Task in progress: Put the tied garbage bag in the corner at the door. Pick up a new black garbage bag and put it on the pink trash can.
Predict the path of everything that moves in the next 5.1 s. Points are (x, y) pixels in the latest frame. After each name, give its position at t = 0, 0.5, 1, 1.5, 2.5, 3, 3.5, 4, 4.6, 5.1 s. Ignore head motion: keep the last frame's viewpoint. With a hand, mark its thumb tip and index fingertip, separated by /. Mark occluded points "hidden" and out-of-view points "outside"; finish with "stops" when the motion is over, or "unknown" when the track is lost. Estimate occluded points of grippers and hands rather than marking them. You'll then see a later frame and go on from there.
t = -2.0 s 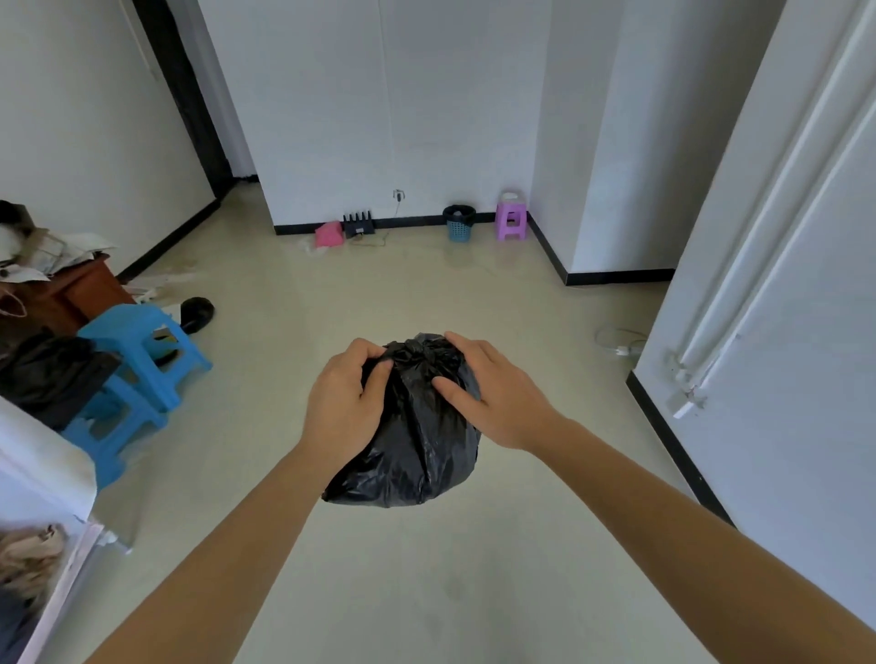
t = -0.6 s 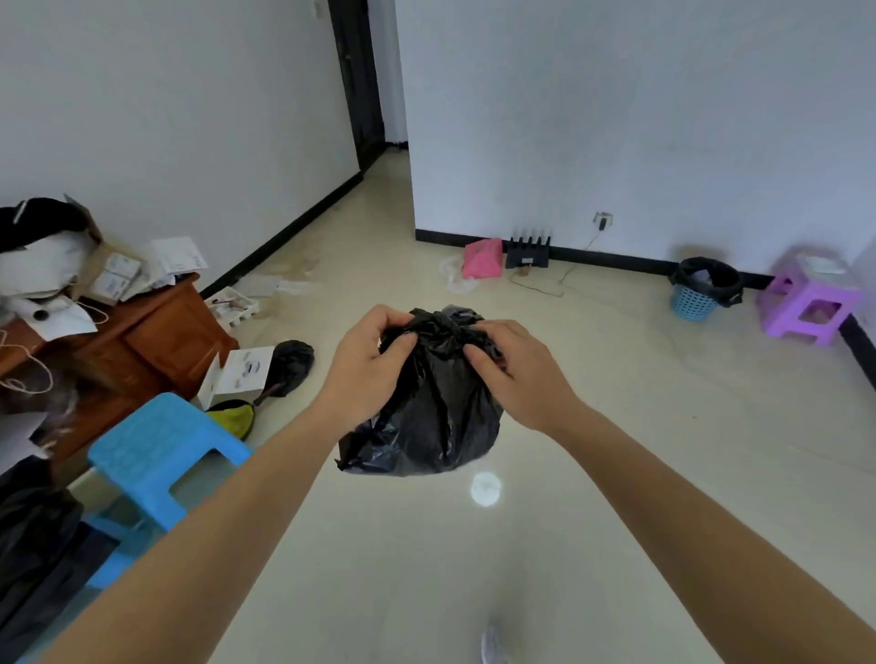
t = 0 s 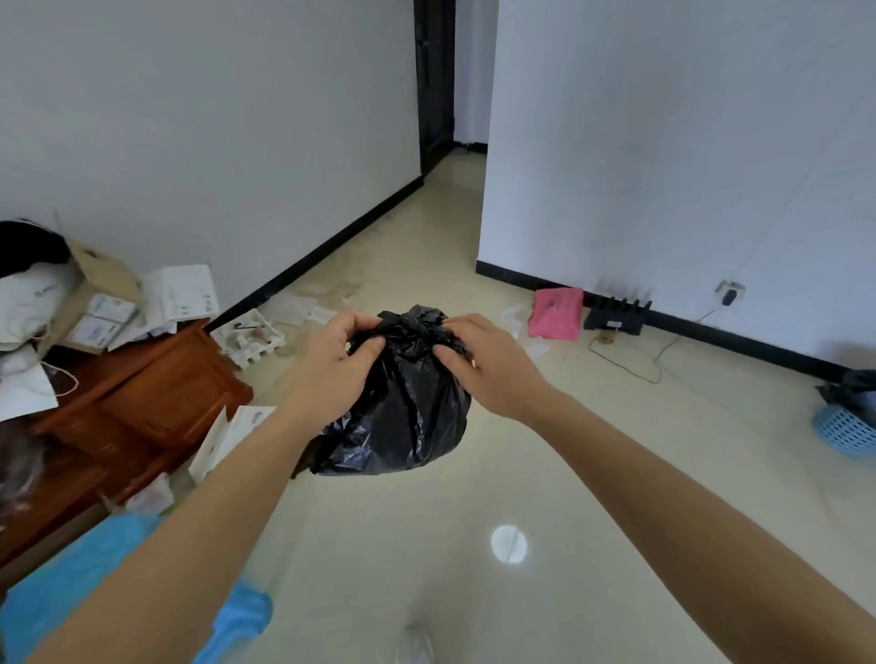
tied black garbage bag: (400, 400) (427, 258) (404, 191) (409, 151) (406, 127) (420, 144) (419, 191) (413, 203) stops
left hand: (381, 338)/(389, 332) (418, 177)/(422, 171) (398, 119)/(398, 119) (402, 88)/(402, 88) (398, 79)/(397, 81) (412, 100)/(412, 103) (409, 156)/(409, 159) (403, 175)/(399, 176) (400, 122)/(394, 121) (369, 66)/(359, 64)
right hand: (438, 348)/(438, 331) (448, 188)/(449, 187) (413, 120)/(418, 122) (413, 95)/(418, 93) (412, 80)/(414, 83) (425, 102)/(426, 105) (421, 156)/(421, 157) (417, 174)/(416, 173) (412, 125)/(414, 123) (377, 69)/(372, 63)

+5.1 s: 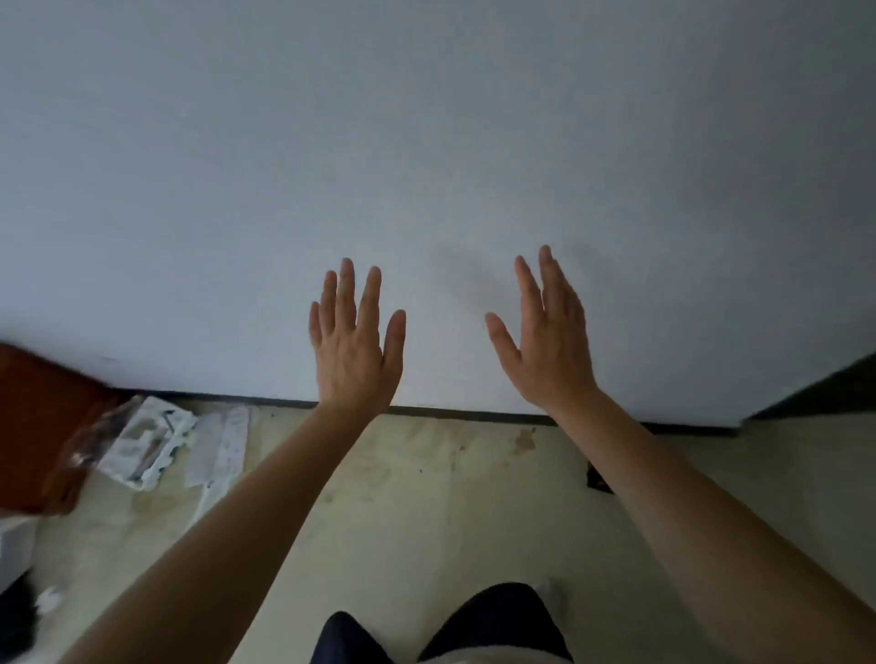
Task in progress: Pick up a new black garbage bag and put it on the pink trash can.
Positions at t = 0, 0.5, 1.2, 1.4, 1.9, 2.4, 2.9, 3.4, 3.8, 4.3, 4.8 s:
left hand: (398, 314)/(373, 272) outside outside outside unknown
right hand: (493, 312)/(523, 257) outside outside outside outside outside outside outside outside outside outside

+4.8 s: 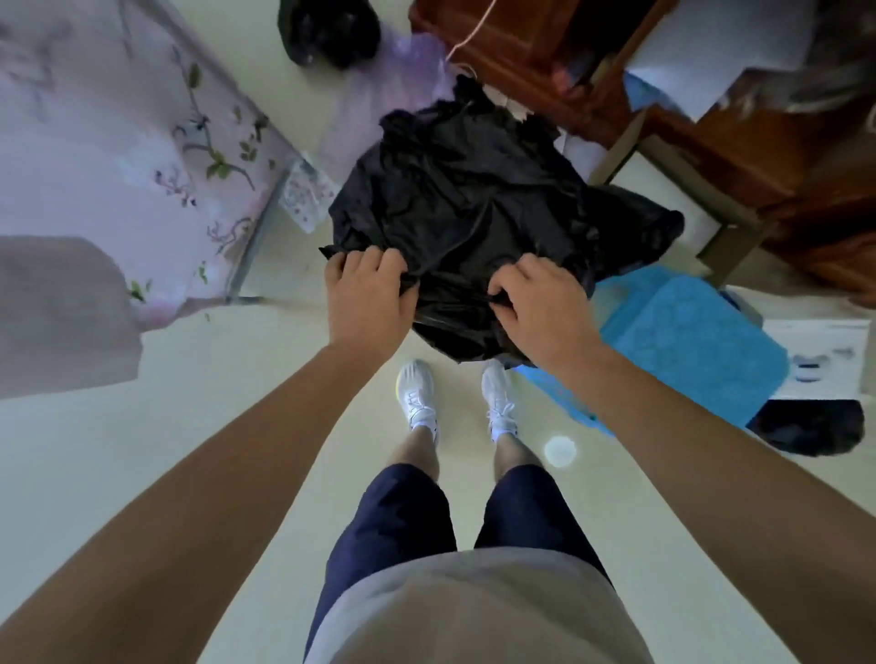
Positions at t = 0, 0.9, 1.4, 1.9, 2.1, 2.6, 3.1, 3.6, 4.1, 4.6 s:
new empty black garbage bag: (468, 219) outside outside outside outside outside hidden outside outside outside
left hand: (410, 283)/(393, 277) outside outside outside outside unknown
right hand: (501, 310)/(503, 296) outside outside outside outside unknown

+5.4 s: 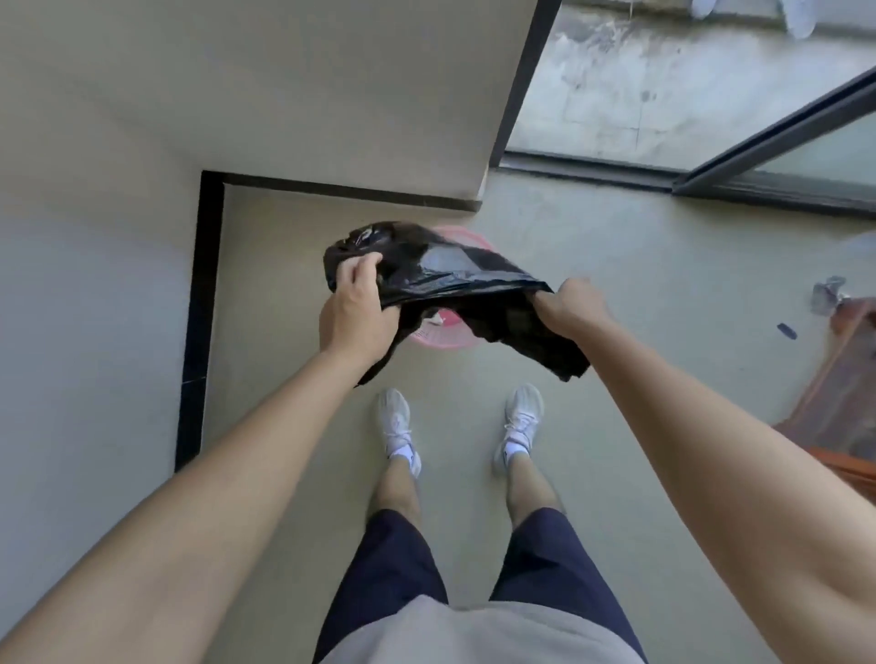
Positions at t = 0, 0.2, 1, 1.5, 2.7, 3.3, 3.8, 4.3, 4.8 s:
new empty black garbage bag: (449, 285) (455, 294) (448, 309) (433, 313) (444, 298) (434, 301) (418, 281) (414, 290) (417, 280)
left hand: (390, 303)/(378, 259) (395, 310)/(392, 307) (419, 312)/(407, 311) (419, 270)/(406, 270) (396, 248)/(398, 255) (393, 246)/(389, 246) (381, 254)/(360, 252) (374, 256)/(374, 264) (370, 282)/(371, 279)
right hand: (535, 294)/(560, 298) (479, 318)/(502, 318) (455, 320)/(452, 301) (455, 292)/(456, 282) (505, 255)/(499, 260) (468, 274)/(516, 251) (465, 270)/(492, 279) (476, 286)/(467, 284) (472, 286)/(472, 279)

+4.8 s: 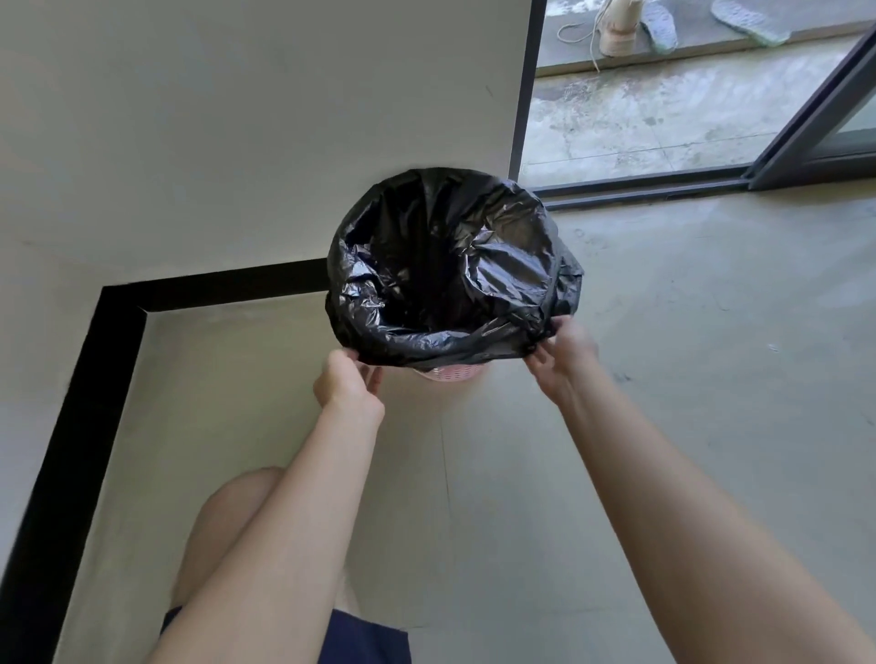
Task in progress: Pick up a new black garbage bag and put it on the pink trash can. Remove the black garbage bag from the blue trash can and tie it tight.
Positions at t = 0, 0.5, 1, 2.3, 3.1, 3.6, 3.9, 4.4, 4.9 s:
new empty black garbage bag: (449, 271) (458, 290) (456, 302) (452, 301) (458, 294) (587, 45) (587, 45) (587, 45) hidden
left hand: (355, 359)/(356, 353) (371, 315)/(342, 264) (367, 339)/(320, 285) (377, 334)/(320, 297) (379, 324)/(376, 336) (417, 70)/outside unknown
right hand: (547, 325)/(540, 317) (556, 308)/(585, 256) (515, 326)/(517, 314) (527, 306)/(546, 273) (546, 287)/(565, 299) outside unknown

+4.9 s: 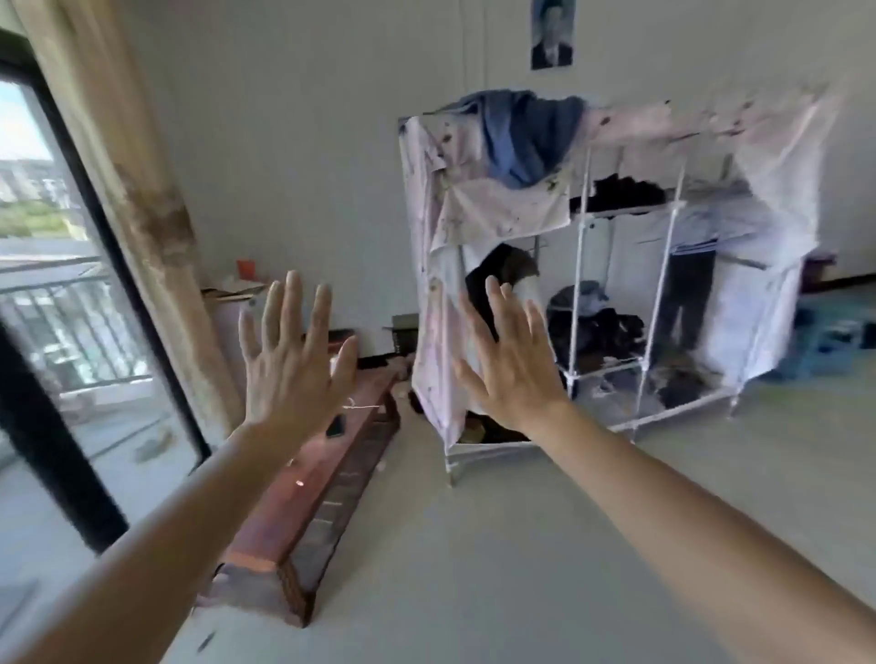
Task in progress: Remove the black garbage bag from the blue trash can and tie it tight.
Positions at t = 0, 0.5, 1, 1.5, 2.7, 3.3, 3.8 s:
left hand: (351, 340)/(323, 293) (715, 265)/(699, 233) (849, 214)/(843, 191) outside outside outside outside
right hand: (457, 354)/(469, 294) (820, 296)/(852, 254) outside outside outside outside outside

